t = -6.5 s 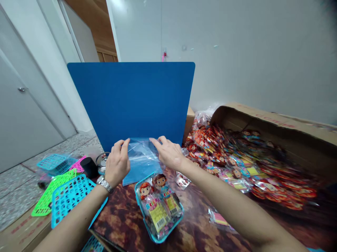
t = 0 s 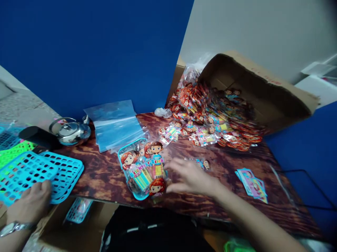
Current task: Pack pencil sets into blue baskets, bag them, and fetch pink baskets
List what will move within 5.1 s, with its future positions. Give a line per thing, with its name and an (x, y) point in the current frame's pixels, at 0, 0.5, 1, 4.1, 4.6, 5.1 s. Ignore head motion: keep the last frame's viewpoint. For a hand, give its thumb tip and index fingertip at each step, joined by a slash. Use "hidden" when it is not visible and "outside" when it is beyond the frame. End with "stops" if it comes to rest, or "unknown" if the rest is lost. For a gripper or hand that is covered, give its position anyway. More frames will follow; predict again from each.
blue perforated basket lid: (25, 176) (61, 167) (121, 153) (158, 166) (144, 167) (145, 166)
right hand: (168, 190)/(164, 170) (150, 166)/(150, 162) (152, 132)/(145, 122) (163, 154)/(166, 136) (149, 159)/(156, 139) (149, 157)/(154, 141)

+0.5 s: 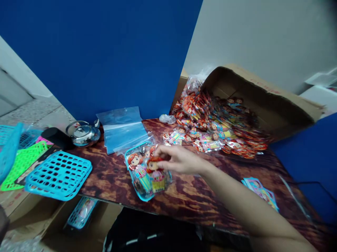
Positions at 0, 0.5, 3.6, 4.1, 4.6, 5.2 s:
blue perforated basket lid: (76, 163) (131, 151) (163, 168) (149, 168) stops
pencil set packet with red-haired girl: (156, 174) (163, 172) hidden hidden hidden hidden
right hand: (155, 165)/(156, 162) (159, 133)/(152, 125) (168, 156)/(170, 139) (154, 161)/(161, 142) (154, 160)/(159, 144) (154, 160)/(159, 145)

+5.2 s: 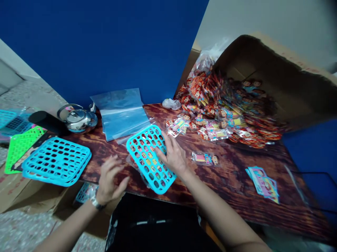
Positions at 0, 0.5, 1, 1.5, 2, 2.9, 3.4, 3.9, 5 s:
left hand: (127, 175)/(126, 163) (141, 190)/(145, 179) (151, 187)/(157, 176) (132, 175)/(135, 164) (141, 175)/(145, 159) (145, 183)/(151, 164) (145, 181)/(137, 158) (139, 155)/(123, 147) (139, 160)/(127, 149)
right hand: (157, 148)/(162, 132) (157, 148)/(162, 132) (155, 148)/(161, 133) (156, 148)/(161, 133) (157, 149)/(159, 133) (151, 154)/(154, 135) (151, 153)/(164, 129) (151, 152)/(162, 131) (148, 150)/(161, 132)

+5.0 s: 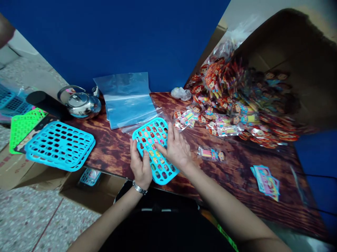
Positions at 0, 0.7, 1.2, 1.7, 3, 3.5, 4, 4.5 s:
left hand: (146, 151)/(133, 140) (152, 183)/(151, 158) (154, 181)/(155, 162) (157, 179)/(156, 164) (161, 180)/(154, 160) (167, 173)/(167, 152) (175, 149)/(167, 130) (170, 148)/(164, 130)
right hand: (155, 143)/(170, 124) (156, 141)/(171, 123) (156, 142)/(171, 123) (155, 143)/(171, 124) (155, 143)/(170, 125) (155, 141)/(168, 123) (162, 138)/(165, 123) (175, 132)/(170, 123)

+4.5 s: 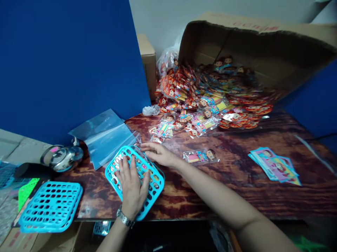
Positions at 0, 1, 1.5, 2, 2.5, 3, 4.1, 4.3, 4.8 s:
blue perforated basket lid: (135, 182) (138, 178) (139, 179) (138, 179) (138, 178) (138, 175) (137, 174) (138, 172) (140, 171)
left hand: (146, 171)/(134, 156) (152, 171)/(143, 154) (152, 171)/(142, 153) (152, 171)/(144, 153) (154, 172)/(143, 154) (153, 171)/(142, 153) (154, 170)/(142, 152) (153, 168)/(139, 152) (152, 164)/(136, 148)
right hand: (146, 153)/(139, 146) (150, 163)/(153, 163) (153, 159)/(144, 153) (155, 164)/(147, 163) (154, 159)/(146, 151) (159, 180)/(149, 152) (159, 190)/(152, 159) (159, 194)/(156, 155) (142, 197)/(161, 157)

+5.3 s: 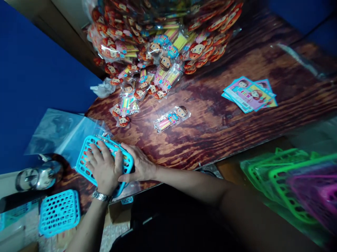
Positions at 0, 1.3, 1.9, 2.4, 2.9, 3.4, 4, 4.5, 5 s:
left hand: (119, 150)/(99, 141) (123, 168)/(109, 148) (126, 168)/(111, 148) (127, 167)/(114, 146) (129, 166)/(116, 146) (130, 167)/(116, 146) (129, 168)/(114, 148) (128, 167)/(112, 147) (128, 167)/(114, 146)
right hand: (119, 184)/(122, 143) (123, 159)/(121, 144) (120, 160)/(118, 139) (121, 156)/(115, 138) (122, 151)/(114, 148) (122, 150)/(118, 144) (119, 169)/(124, 156) (116, 147)/(113, 147) (120, 146)/(114, 141)

